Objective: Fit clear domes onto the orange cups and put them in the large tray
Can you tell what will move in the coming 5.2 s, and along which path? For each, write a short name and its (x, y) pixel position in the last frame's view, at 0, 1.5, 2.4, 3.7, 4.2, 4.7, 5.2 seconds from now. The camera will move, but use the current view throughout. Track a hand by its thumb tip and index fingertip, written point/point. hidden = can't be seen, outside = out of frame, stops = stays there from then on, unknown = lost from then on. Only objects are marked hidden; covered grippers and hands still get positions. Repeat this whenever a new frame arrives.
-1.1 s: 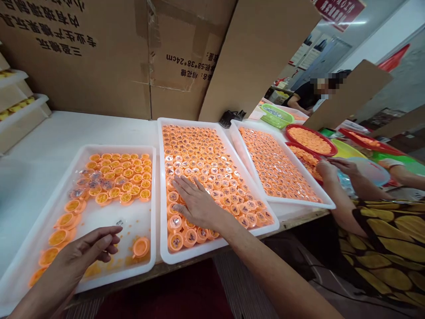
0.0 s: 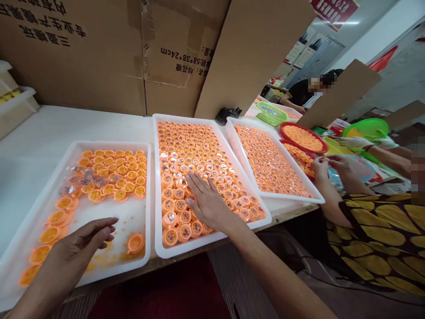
orange cup: (120, 194) (120, 194) (120, 194) (118, 207) (113, 213) (95, 230) (104, 227)
clear printed dome: (115, 221) (115, 221) (115, 221) hidden (56, 236) (80, 232) (94, 229)
left hand: (112, 227)/(116, 222) (161, 186)/(172, 181) (99, 191)/(111, 179) (92, 232)/(95, 238) (76, 225)/(74, 223) (84, 225)/(97, 219) (99, 221)/(110, 221)

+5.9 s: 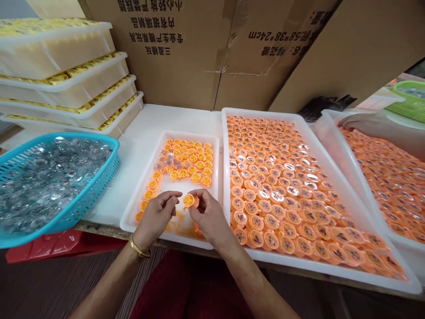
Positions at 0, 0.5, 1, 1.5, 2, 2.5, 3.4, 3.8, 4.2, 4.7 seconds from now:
orange cup: (190, 201) (193, 200) (187, 202) (190, 200) (194, 199) (195, 194) (197, 193) stops
clear printed dome: (178, 199) (183, 200) (185, 199) (188, 198) (191, 197) (178, 193) (187, 198) (181, 193) (194, 189) (198, 191)
left hand: (178, 196)/(183, 195) (183, 196)/(187, 195) (172, 195)/(183, 187) (184, 196)/(186, 177) (187, 199)/(191, 191) (176, 194)/(178, 191) (185, 195)/(186, 191) (177, 195)/(180, 192) (192, 189)/(187, 186) (198, 187)/(193, 188)
right hand: (190, 208)/(188, 196) (192, 206)/(191, 195) (188, 206)/(184, 196) (190, 194)/(184, 195) (195, 193)/(190, 191) (199, 190)/(193, 185) (199, 190)/(193, 184) (203, 188)/(194, 184) (204, 189)/(194, 182) (203, 187)/(192, 185)

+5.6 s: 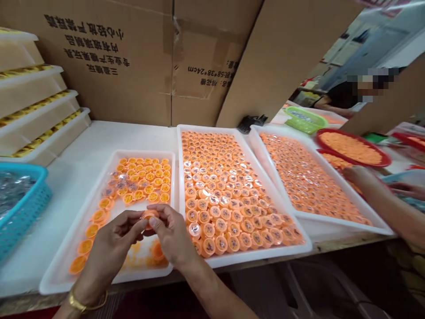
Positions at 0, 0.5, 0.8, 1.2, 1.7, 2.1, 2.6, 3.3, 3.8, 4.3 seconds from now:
orange cup: (150, 219) (195, 177) (190, 180) hidden hidden hidden hidden hidden hidden hidden
clear printed dome: (150, 215) (195, 175) (190, 178) hidden hidden hidden hidden hidden hidden hidden
orange cup: (153, 197) (153, 197) (153, 197) (153, 197) (151, 198) (141, 216) (140, 222) (144, 224) (138, 224) (140, 230)
clear printed dome: hidden hidden hidden hidden hidden (116, 179) (128, 228) (123, 225) (128, 223) (131, 229)
left hand: (149, 218)/(147, 215) (137, 222)/(142, 219) (138, 222)/(144, 220) (128, 216)/(133, 213) (119, 189)/(125, 180) (118, 186)/(116, 188) (127, 220)/(130, 208) (124, 219)/(124, 216) (125, 218)/(129, 216) (128, 220)/(130, 219)
right hand: (147, 219)/(145, 211) (195, 174)/(193, 172) (190, 178)/(187, 181) (175, 179)/(172, 174) (152, 197)/(153, 191) (139, 220)/(142, 215) (136, 230)/(137, 211) (142, 232)/(141, 219) (137, 228)/(136, 217) (144, 218)/(135, 226)

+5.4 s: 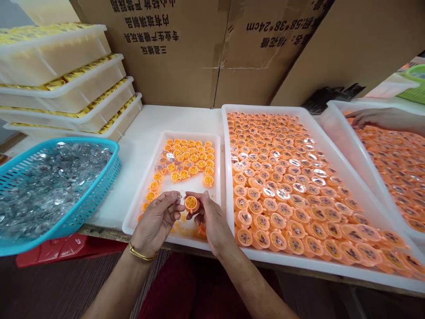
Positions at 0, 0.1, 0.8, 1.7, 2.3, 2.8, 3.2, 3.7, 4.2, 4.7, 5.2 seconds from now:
orange cup: (191, 204) (191, 204) (194, 208) (196, 203) (201, 199) (197, 200) (259, 162) (251, 169) (252, 170) hidden hidden
clear printed dome: (181, 199) (179, 199) (193, 206) (196, 201) (200, 198) (197, 198) (259, 160) (251, 167) (252, 169) hidden hidden
left hand: (178, 194)/(178, 194) (176, 195)/(179, 194) (193, 200)/(197, 198) (194, 202)/(195, 198) (200, 199)/(204, 192) (195, 200)/(196, 192) (191, 194)/(191, 188) (194, 202)/(195, 199) stops
right hand: (208, 190)/(186, 195) (208, 189)/(186, 194) (208, 188)/(182, 196) (193, 200)/(191, 193) (208, 190)/(198, 187) (196, 194)/(191, 190) (262, 158)/(258, 155) (252, 165)/(248, 166) (253, 168)/(253, 160) (260, 172)/(261, 157) (266, 173)/(260, 167)

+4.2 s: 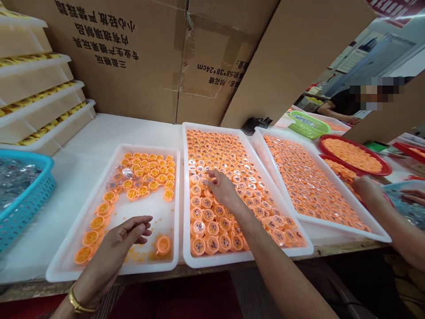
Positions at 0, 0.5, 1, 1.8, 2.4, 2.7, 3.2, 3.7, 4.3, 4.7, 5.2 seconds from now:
orange cup: (143, 191) (143, 191) (143, 191) (143, 191) (143, 191) (143, 191) (143, 192) (151, 212) (155, 215) (152, 217) (155, 213)
clear printed dome: hidden hidden hidden hidden hidden hidden hidden (140, 206) (147, 215) (136, 214) (139, 213)
left hand: (145, 223)/(149, 219) (148, 224)/(151, 219) (148, 224)/(151, 219) (147, 224)/(151, 219) (126, 214)/(133, 208) (125, 185)/(132, 180) (131, 175)/(135, 179) (139, 205)/(143, 203) (147, 216)/(150, 208) (133, 216)/(135, 209) (135, 217)/(137, 210)
right hand: (206, 180)/(206, 172) (210, 183)/(212, 170) (215, 183)/(212, 178) (225, 185)/(220, 183) (163, 194)/(161, 189) (147, 198)/(148, 188) (144, 191)/(145, 186) (145, 216)/(149, 210) (147, 222)/(147, 206) (149, 223)/(149, 210) (149, 220)/(150, 206)

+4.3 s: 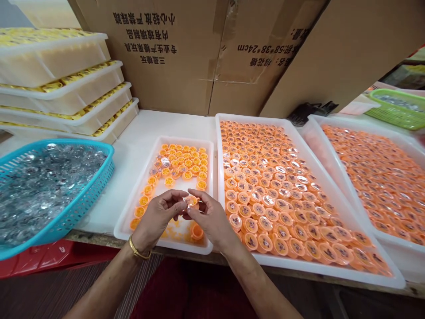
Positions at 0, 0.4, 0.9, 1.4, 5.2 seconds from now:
clear printed dome: (187, 201) (176, 198) (179, 198) (191, 200) hidden
left hand: (187, 201)/(188, 195) (174, 199)/(176, 194) (177, 201)/(177, 195) (189, 198)/(184, 195) (191, 208)/(190, 206)
right hand: (186, 207)/(185, 193) (187, 208)/(186, 197) (188, 206)/(188, 193) (191, 206)/(188, 196) (349, 219)/(340, 213)

